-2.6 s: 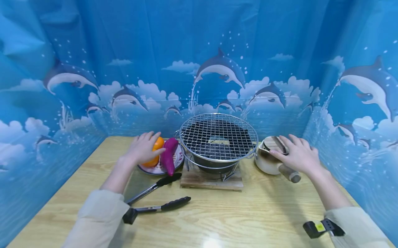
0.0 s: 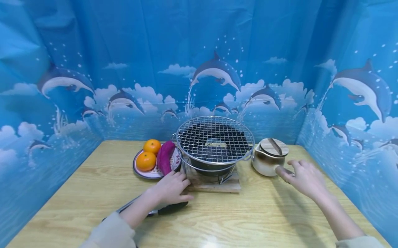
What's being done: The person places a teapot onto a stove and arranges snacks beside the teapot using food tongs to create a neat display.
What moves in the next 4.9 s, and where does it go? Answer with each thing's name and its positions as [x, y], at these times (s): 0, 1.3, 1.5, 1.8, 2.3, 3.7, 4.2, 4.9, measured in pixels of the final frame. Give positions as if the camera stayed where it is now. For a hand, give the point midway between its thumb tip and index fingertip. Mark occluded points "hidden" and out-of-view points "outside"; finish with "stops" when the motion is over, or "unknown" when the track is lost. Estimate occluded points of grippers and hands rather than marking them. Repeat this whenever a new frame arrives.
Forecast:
ceramic teapot with wooden lid: [269, 158] [269, 158] [269, 158] [269, 158] [270, 158] [270, 153] [274, 151] [279, 145]
right hand: [283, 166] [283, 174] [283, 174] [283, 175] [285, 173] [284, 169] [291, 166] [297, 160]

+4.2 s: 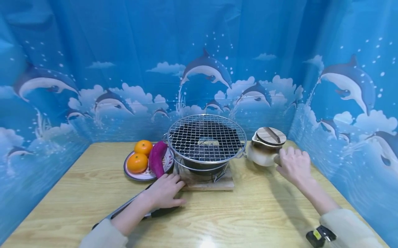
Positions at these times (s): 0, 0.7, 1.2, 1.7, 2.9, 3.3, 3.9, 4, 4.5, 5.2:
ceramic teapot with wooden lid: [266, 147] [270, 141] [271, 136] [269, 132] [267, 121] [265, 119] [263, 115] [263, 114] [260, 111] [252, 111]
right hand: [283, 162] [289, 156] [291, 152] [290, 146] [289, 135] [288, 132] [287, 128] [286, 127] [284, 124] [277, 123]

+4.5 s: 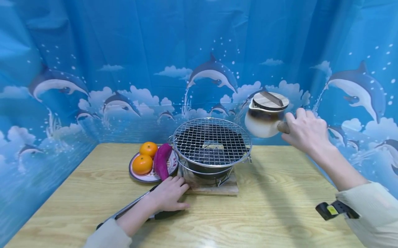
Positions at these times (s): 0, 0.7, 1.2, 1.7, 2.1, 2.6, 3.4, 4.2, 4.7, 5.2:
ceramic teapot with wooden lid: [266, 115] [258, 115] [252, 118] [246, 118] [243, 119] [238, 121] [234, 122] [232, 123] stops
right hand: [290, 128] [283, 128] [277, 130] [273, 130] [268, 131] [263, 132] [259, 132] [257, 132] stops

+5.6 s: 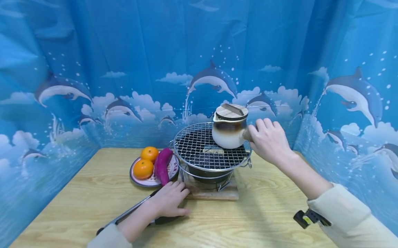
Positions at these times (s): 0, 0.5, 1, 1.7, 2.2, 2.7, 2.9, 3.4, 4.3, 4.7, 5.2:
black-tipped metal tongs: [145, 213] [145, 213] [145, 213] [145, 213] [145, 213] [145, 213] [145, 213] [145, 213] [155, 205] [155, 204] [152, 204]
right hand: [253, 135] [254, 135] [256, 141] [235, 187] [231, 199] [232, 200] [232, 201] [231, 200] stops

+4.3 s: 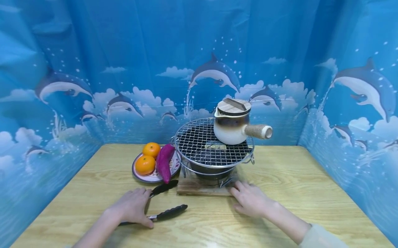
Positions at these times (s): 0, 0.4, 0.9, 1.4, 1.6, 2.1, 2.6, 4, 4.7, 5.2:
black-tipped metal tongs: [149, 207] [148, 206] [145, 207] [139, 208] [135, 207] [127, 204] [119, 194] [111, 180] [111, 178] [112, 177]
left hand: [151, 209] [151, 208] [149, 207] [142, 209] [138, 209] [130, 205] [125, 195] [117, 180] stops

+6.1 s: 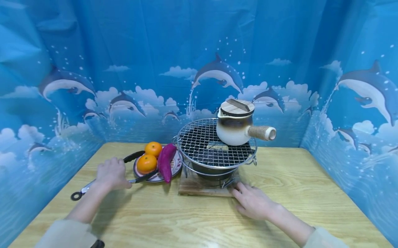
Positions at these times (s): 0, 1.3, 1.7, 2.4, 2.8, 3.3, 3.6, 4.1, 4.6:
black-tipped metal tongs: [122, 173] [122, 174] [122, 174] [117, 176] [117, 173] [116, 171] [116, 169] [121, 166] [123, 163]
orange: [147, 164] [147, 164] [147, 164] [144, 161] [146, 159] [146, 156] [146, 154] [151, 151] [154, 147]
left hand: [124, 178] [124, 179] [124, 180] [119, 178] [120, 176] [118, 173] [120, 170] [123, 167] [125, 163]

